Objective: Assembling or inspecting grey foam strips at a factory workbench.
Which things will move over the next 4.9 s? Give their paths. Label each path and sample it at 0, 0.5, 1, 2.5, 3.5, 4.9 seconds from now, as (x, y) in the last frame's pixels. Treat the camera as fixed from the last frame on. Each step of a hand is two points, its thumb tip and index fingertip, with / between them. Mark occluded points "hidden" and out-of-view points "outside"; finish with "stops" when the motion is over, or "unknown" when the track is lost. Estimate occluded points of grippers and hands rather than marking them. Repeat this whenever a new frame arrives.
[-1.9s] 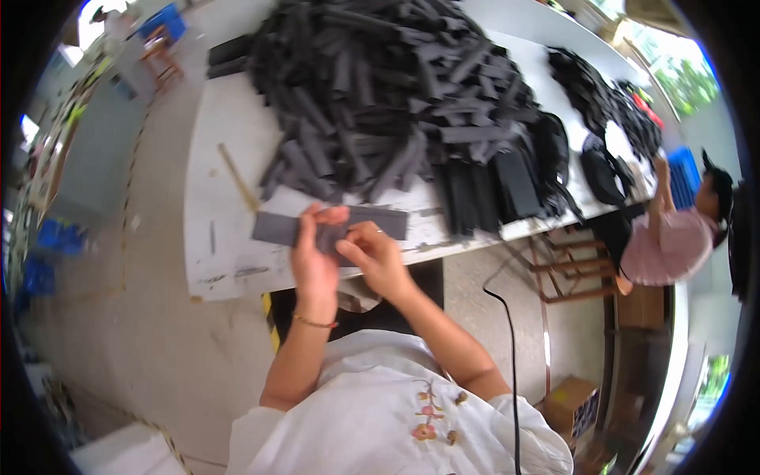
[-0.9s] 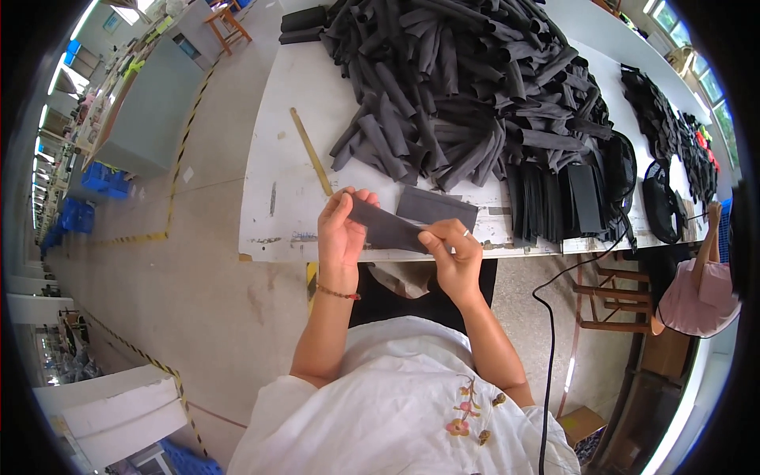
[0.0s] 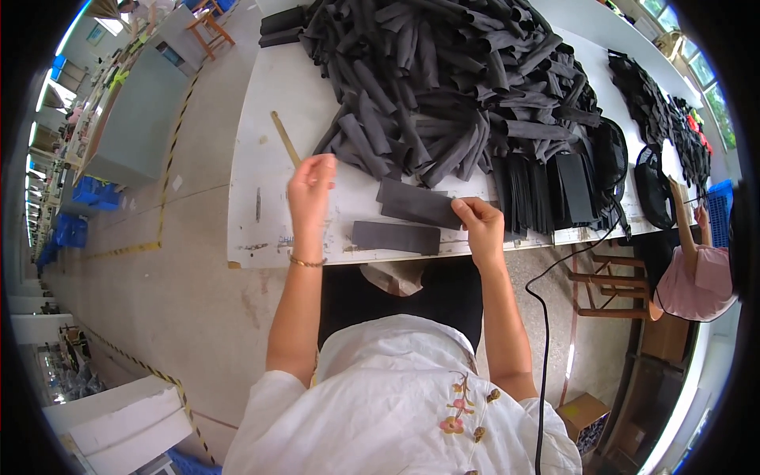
grey fabric sleeve: (422, 204) (402, 219) (412, 236) (423, 208) (435, 211) (435, 211)
grey fabric sleeve: hidden hidden hidden hidden (353, 154) (344, 176)
black insert strip: hidden hidden hidden hidden (572, 174) (410, 233)
left hand: (331, 162)/(325, 155) (363, 178)/(379, 164) (385, 194)/(403, 174) (318, 169)/(325, 167) (308, 146)/(313, 148) (348, 178)/(352, 170)
right hand: (454, 203)/(453, 204) (427, 220)/(424, 196) (423, 217)/(417, 211) (440, 215)/(440, 214) (555, 199)/(558, 188) (378, 242)/(390, 218)

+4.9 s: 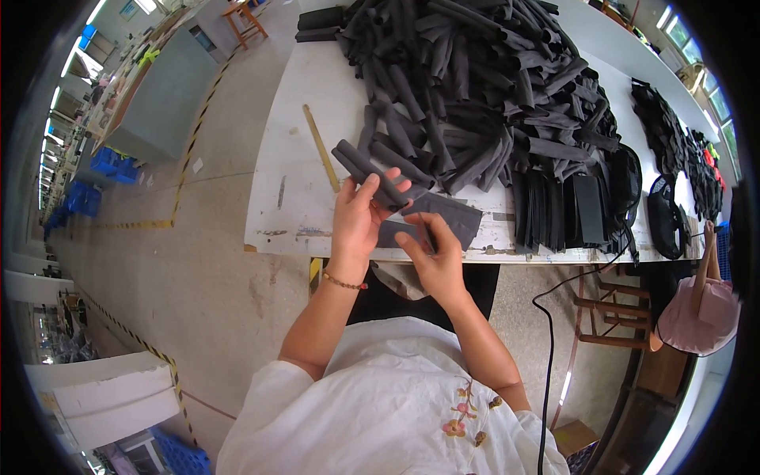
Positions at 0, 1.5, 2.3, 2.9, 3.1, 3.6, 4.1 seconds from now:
grey fabric sleeve: (369, 175) (362, 181) (375, 188) (378, 190) (373, 187) (354, 193) (351, 200)
black insert strip: (427, 235) (433, 220) (442, 221) (451, 224) (453, 222) (411, 226) (412, 230)
left hand: (374, 175)/(378, 169) (367, 173)/(374, 171) (381, 180)/(389, 179) (384, 182)/(391, 181) (382, 183)/(383, 179) (399, 194)/(400, 179) (390, 195)/(405, 188)
right hand: (396, 240)/(410, 219) (428, 240)/(440, 214) (433, 225)/(433, 211) (441, 232)/(433, 213) (441, 226)/(434, 212) (407, 238)/(417, 211) (415, 249)/(419, 234)

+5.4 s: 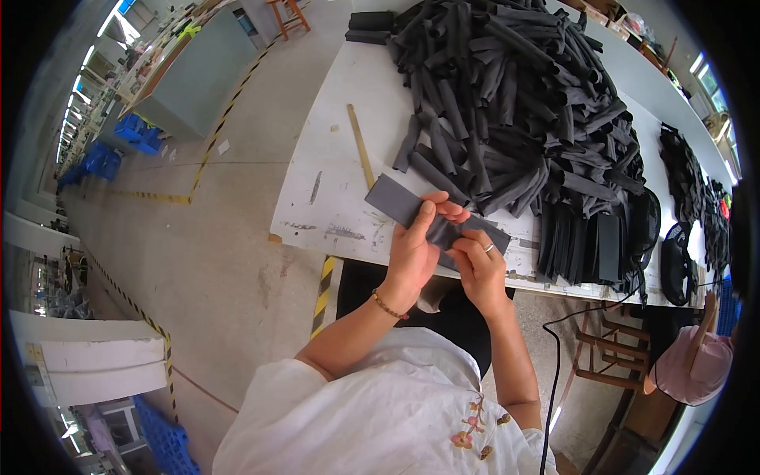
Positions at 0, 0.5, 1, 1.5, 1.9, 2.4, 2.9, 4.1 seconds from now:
grey fabric sleeve: (413, 214) (414, 208) (432, 216) (484, 237) (492, 237) stops
grey fabric sleeve: hidden hidden hidden (424, 209) (441, 208) (429, 200) (410, 206) (421, 204)
black insert strip: hidden hidden hidden hidden hidden (603, 240) (582, 235) (479, 242)
left hand: (428, 202)/(445, 196) (416, 190)/(433, 178) (413, 193)/(435, 185) (377, 161)/(383, 167) (437, 203)/(430, 194) (419, 198)/(421, 195) (407, 200)/(405, 191) (429, 195)/(431, 196)
right hand: (452, 252)/(458, 246) (445, 238)/(450, 240) (464, 234)/(459, 238) (512, 250)/(507, 257) (533, 243)/(537, 246) (580, 247)/(583, 250) (582, 244)/(594, 235) (469, 250)/(470, 226)

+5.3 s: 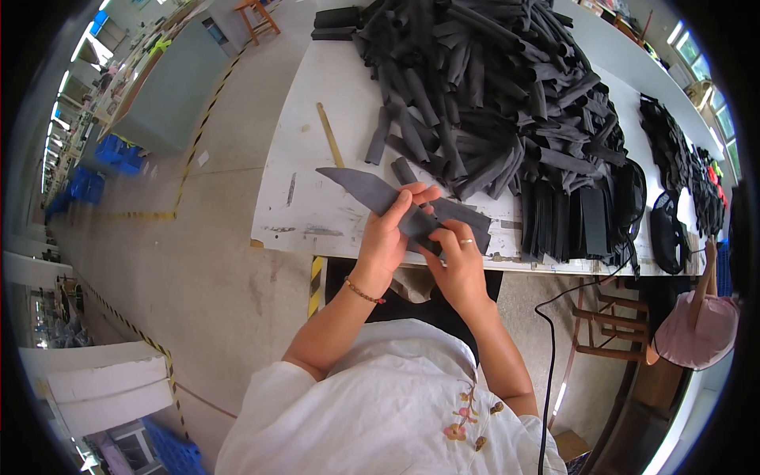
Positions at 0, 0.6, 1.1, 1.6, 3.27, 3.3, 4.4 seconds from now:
grey fabric sleeve: (374, 196) (393, 207) (391, 204) (389, 206) (399, 216) (398, 216) (463, 235)
black insert strip: (422, 229) (440, 234) hidden hidden hidden hidden hidden
grey fabric sleeve: (406, 175) (406, 175) (406, 175) (406, 175) (406, 175) (406, 175) (388, 180)
left hand: (411, 195)/(426, 190) (403, 190)/(421, 185) (414, 199)/(432, 193) (410, 199)/(428, 192) (349, 183)/(358, 170) (348, 183)/(357, 171) (375, 173)/(379, 178)
right hand: (426, 253)/(433, 237) (436, 247)/(440, 241) (435, 241)/(437, 234) (433, 240)/(434, 234) (426, 236)/(433, 237) (425, 237)/(432, 237) (489, 252)/(490, 260)

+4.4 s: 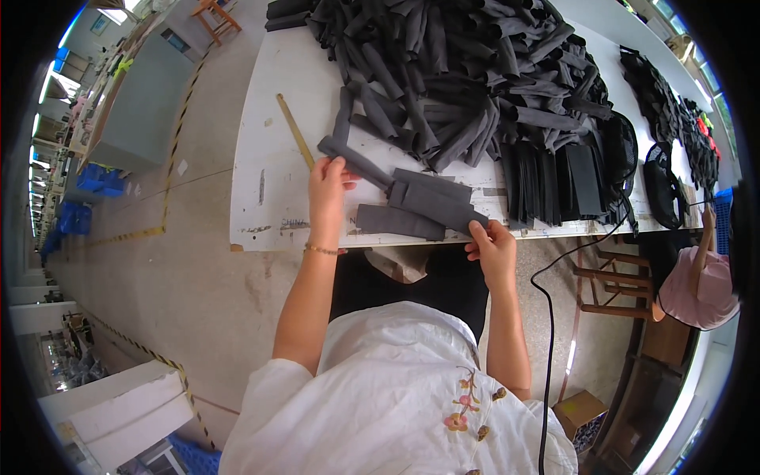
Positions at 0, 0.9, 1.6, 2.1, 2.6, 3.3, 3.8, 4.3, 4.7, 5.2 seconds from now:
grey fabric sleeve: (442, 209) (419, 188) (404, 179) stops
grey fabric sleeve: (355, 163) (331, 172) (331, 172) (324, 167) (331, 168) (328, 171) (330, 175) (328, 169) (324, 163) (322, 166)
black insert strip: hidden hidden (576, 173) (579, 174) (467, 173) (396, 202) (405, 197) (387, 191) (392, 207) (381, 197)
left hand: (342, 158)/(347, 162) (399, 200)/(412, 169) (308, 176)/(304, 188) (315, 175)/(314, 176) (334, 172)/(337, 166) (346, 168)/(349, 163) (356, 170)/(356, 167) (373, 178)/(354, 162) (365, 172)/(383, 163) (361, 159)/(378, 150)
right hand: (473, 223)/(475, 231) (436, 195)/(455, 168) (510, 186)/(519, 180) (552, 183)/(557, 184) (477, 196)/(489, 180) (406, 216)/(399, 194) (414, 208)/(400, 190) (398, 203)/(393, 179) (402, 226)/(402, 206) (399, 221)/(404, 203)

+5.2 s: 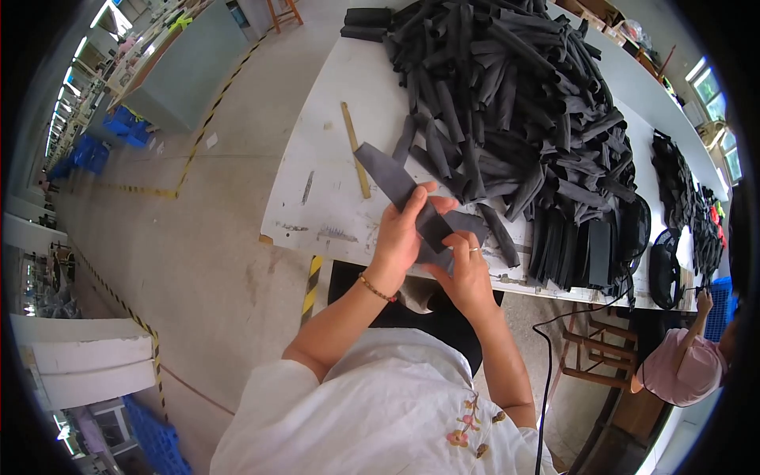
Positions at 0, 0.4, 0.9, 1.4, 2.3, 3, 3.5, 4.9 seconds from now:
grey fabric sleeve: (398, 190) (404, 205) (409, 215) (414, 219) (410, 225) (406, 218) (402, 220) (431, 240)
left hand: (423, 192)/(437, 187) (406, 183)/(418, 179) (411, 191)/(428, 194) (392, 192)/(392, 188) (399, 194)/(414, 188) (386, 188)/(402, 179) (383, 189)/(399, 177) (394, 227)/(397, 228)
right hand: (438, 255)/(449, 241) (444, 259)/(453, 252) (444, 256)/(450, 253) (444, 257)/(452, 253) (442, 262)/(448, 259) (439, 247)/(444, 246) (440, 234)/(443, 230) (465, 258)/(459, 266)

